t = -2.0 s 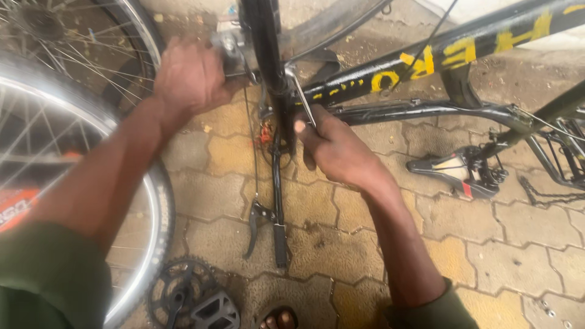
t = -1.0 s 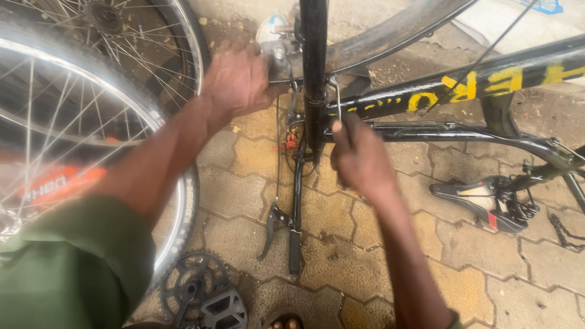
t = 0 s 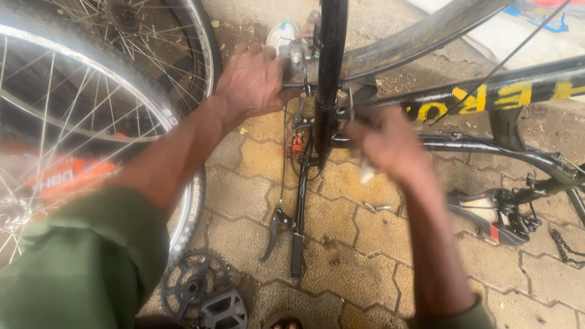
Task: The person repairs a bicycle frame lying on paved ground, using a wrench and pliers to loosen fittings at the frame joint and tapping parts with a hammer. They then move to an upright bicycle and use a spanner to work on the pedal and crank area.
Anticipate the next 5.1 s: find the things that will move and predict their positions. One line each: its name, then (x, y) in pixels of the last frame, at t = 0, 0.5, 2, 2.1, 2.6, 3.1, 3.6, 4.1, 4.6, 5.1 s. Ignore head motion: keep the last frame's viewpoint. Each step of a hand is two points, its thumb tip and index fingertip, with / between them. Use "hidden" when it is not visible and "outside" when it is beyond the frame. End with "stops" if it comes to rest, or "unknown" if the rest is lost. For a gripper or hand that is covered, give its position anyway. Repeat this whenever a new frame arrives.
silver ring spanner: (356, 130) (361, 143) (354, 135) (345, 134) (359, 134) (351, 139) (363, 129) (357, 134) (369, 128) (347, 132)
left hand: (289, 97)/(279, 70) (291, 100)/(278, 62) (298, 99)/(286, 67) (299, 99)/(284, 69) (300, 98)/(284, 69) (299, 100)/(285, 72) (295, 100)/(284, 65) (303, 96)/(282, 64) (303, 96)/(286, 65) (296, 97)/(286, 68)
right hand: (350, 131)/(348, 136) (358, 138)/(355, 138) (345, 116)/(339, 124) (337, 123)/(335, 133) (360, 112)/(349, 124) (347, 136)/(342, 146) (360, 107)/(342, 117) (356, 125)/(345, 140) (366, 110)/(351, 116) (343, 128)/(333, 138)

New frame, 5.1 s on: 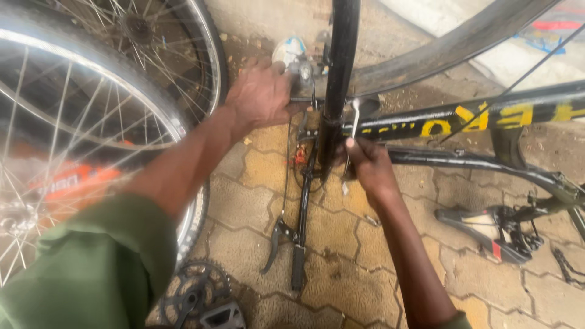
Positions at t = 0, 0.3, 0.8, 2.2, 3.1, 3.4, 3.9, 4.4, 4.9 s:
silver ring spanner: (351, 146) (361, 159) (375, 143) (363, 149) (354, 148) (360, 153) (377, 125) (368, 150) (371, 134)
left hand: (301, 111)/(292, 83) (305, 112)/(289, 82) (292, 113)/(291, 81) (311, 111)/(289, 84) (309, 112)/(287, 85) (296, 114)/(291, 80) (296, 114)/(289, 85) (294, 113)/(289, 84) (290, 118)/(289, 78)
right hand: (347, 142)/(337, 151) (368, 138)/(349, 144) (368, 121)/(350, 123) (362, 148)/(358, 160) (357, 147)/(354, 148) (367, 144)/(352, 146) (375, 117)/(363, 112) (365, 148)/(360, 154) (367, 122)/(353, 121)

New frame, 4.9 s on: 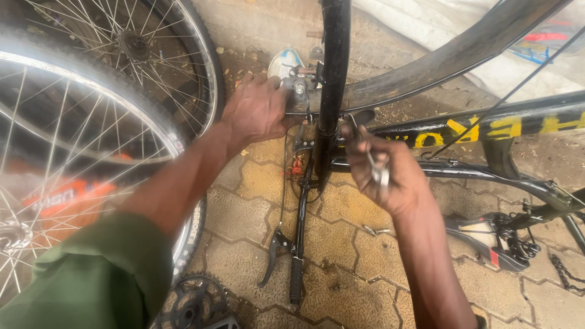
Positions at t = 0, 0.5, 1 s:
silver ring spanner: (366, 146) (362, 167) (370, 145)
left hand: (286, 130)/(284, 91) (294, 127)/(284, 98) (298, 127)/(283, 101)
right hand: (361, 135)/(348, 134) (362, 161)/(354, 168) (363, 134)/(346, 130)

